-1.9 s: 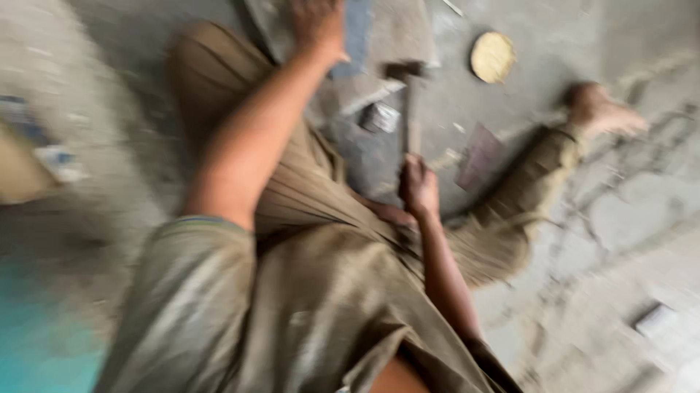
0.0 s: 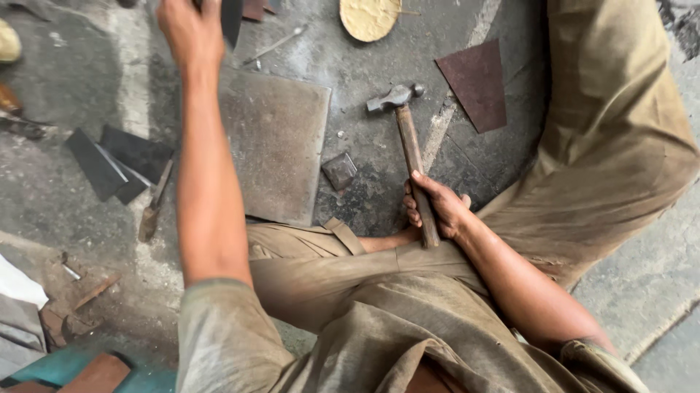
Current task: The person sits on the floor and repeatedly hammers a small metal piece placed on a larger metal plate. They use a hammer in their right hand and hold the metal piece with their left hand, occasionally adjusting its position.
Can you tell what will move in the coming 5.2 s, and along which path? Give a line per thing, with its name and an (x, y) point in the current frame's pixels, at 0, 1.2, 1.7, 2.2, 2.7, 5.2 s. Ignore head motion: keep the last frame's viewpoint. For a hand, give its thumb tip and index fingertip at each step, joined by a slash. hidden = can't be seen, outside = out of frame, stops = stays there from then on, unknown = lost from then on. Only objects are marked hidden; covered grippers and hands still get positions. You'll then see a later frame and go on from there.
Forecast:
ball-peen hammer with wooden handle: (411, 151) (386, 149) (389, 144) (384, 145) (385, 149) (258, 61)
small faceted metal block: (339, 170) (339, 170) (339, 170) (339, 170) (339, 170) (216, 108)
dark gray trapezoid sheet: (230, 19) (238, 147) (253, 151) (213, 151) (241, 143) (241, 143)
left hand: (223, 1)/(212, 2) (249, 165)/(192, 149) (222, 156)/(224, 163) (245, 163)/(251, 164) (251, 159)/(211, 157) (239, 126)/(206, 97)
right hand: (420, 174)/(411, 191) (395, 163)/(383, 176) (396, 159)/(385, 172) (393, 162)/(384, 173) (397, 160)/(385, 174) (267, 130)/(279, 130)

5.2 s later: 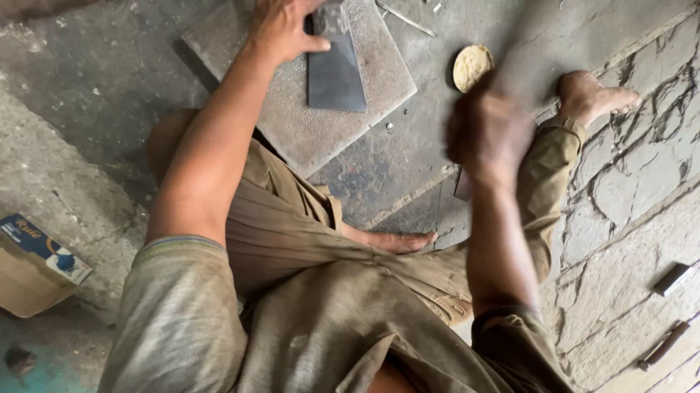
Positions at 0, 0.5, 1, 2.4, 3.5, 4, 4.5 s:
ball-peen hammer with wooden handle: (523, 60) (451, 65) (414, 79) (605, 214) (435, 94) (499, 91) (470, 134)
small faceted metal block: (329, 17) (338, 34) (346, 49) (336, 81) hidden hidden hidden
right hand: (449, 99)/(447, 106) (442, 114)/(432, 129) (413, 123)/(407, 133) (476, 185)/(458, 176) (392, 121)/(390, 127) (420, 100)/(406, 107) (467, 174)/(444, 183)

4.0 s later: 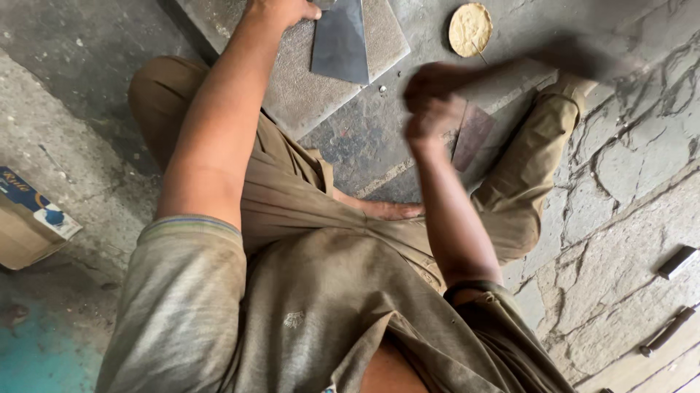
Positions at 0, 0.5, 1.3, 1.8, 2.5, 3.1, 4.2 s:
ball-peen hammer with wooden handle: (520, 68) (480, 114) (451, 146) (454, 140) (446, 141) (459, 150) (466, 86)
dark gray trapezoid sheet: (340, 42) (340, 42) outside (353, 34) stops
right hand: (433, 75)/(417, 82) (473, 156)/(448, 165) (452, 164)/(428, 173) (456, 161)/(430, 165) (445, 150)/(423, 149) (449, 154)/(442, 160) (440, 137)/(440, 133)

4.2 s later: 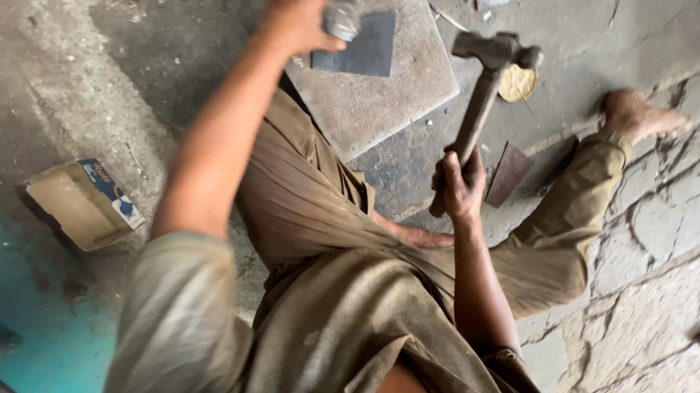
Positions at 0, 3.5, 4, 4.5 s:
ball-peen hammer with wooden handle: (478, 109) (639, 152) outside outside
right hand: (451, 155)/(451, 152) (514, 121)/(500, 123) (603, 168)/(565, 165) (588, 198)/(557, 185)

